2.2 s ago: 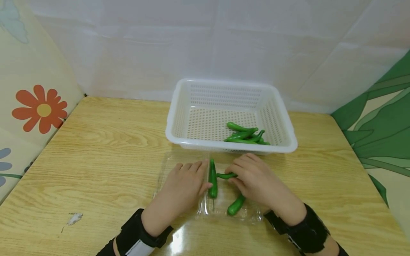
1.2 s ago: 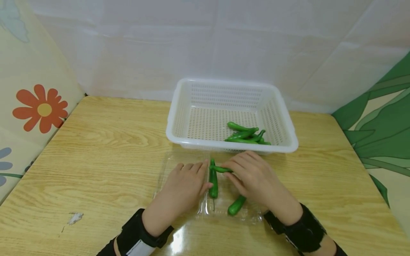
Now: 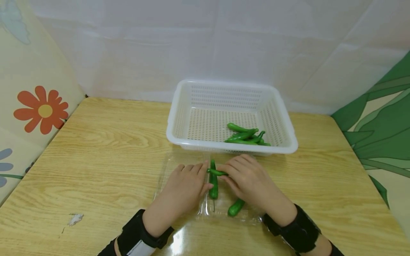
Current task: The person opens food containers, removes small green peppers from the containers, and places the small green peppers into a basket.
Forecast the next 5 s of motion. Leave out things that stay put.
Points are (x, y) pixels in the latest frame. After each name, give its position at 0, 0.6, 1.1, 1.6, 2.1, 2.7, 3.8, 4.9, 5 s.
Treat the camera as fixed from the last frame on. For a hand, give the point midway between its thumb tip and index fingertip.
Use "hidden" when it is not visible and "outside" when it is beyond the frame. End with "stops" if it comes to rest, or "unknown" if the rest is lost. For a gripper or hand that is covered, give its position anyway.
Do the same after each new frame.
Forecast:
long curved green pepper: (222, 174) (222, 173) (222, 173) (221, 173) (221, 173) (226, 169) (231, 167) (237, 161) (238, 159)
right hand: (228, 173) (229, 172) (229, 172) (228, 172) (228, 172) (232, 169) (238, 167) (244, 161) (245, 159)

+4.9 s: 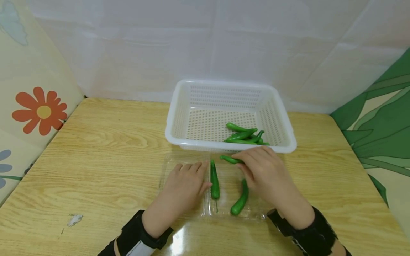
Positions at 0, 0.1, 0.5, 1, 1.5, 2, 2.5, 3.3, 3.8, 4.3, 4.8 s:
long curved green pepper: (236, 161) (236, 159) (240, 155) (245, 148) (252, 145) (256, 142) (255, 141) (247, 138) (243, 137) stops
right hand: (243, 161) (244, 159) (247, 154) (252, 147) (257, 144) (261, 141) (262, 141) (259, 140) (254, 148) (242, 172) (239, 191)

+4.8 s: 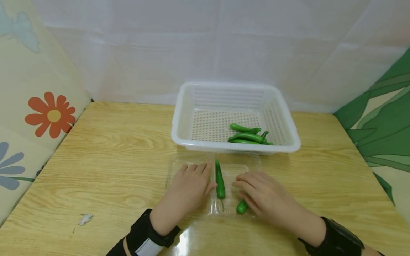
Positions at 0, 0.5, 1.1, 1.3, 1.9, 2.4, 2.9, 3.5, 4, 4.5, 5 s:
bent green pepper: (244, 204) (245, 205) (246, 202) (244, 203) (241, 200) (240, 198) (240, 195) (239, 190) (239, 184) (246, 168) (250, 159)
left hand: (222, 174) (223, 173) (226, 174) (227, 176) stops
right hand: (244, 190) (249, 197) (252, 201) (251, 200) (249, 200) (248, 201) (247, 199) (242, 191) (243, 183) (249, 168) (255, 158)

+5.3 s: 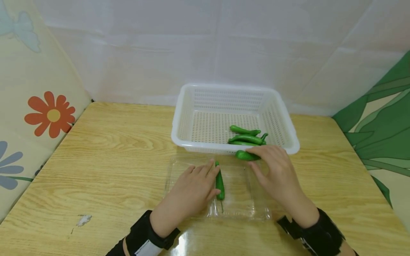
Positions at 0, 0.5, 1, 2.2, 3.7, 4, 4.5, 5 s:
bent green pepper: (251, 156) (254, 152) (257, 142) (216, 128) stops
right hand: (256, 157) (259, 152) (262, 144) (259, 144) (245, 167) (242, 174) (235, 189) (231, 194)

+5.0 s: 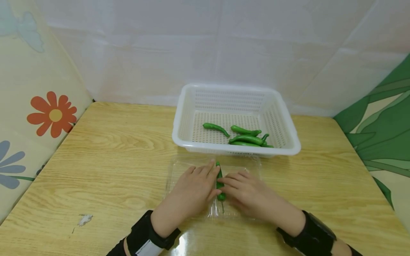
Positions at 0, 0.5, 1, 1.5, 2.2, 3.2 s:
straight tapered green pepper: (220, 183) (223, 184) (228, 185) (231, 183) (242, 175) (253, 137)
right hand: (232, 194) (231, 193) (236, 194) (238, 190) (247, 174) (262, 139)

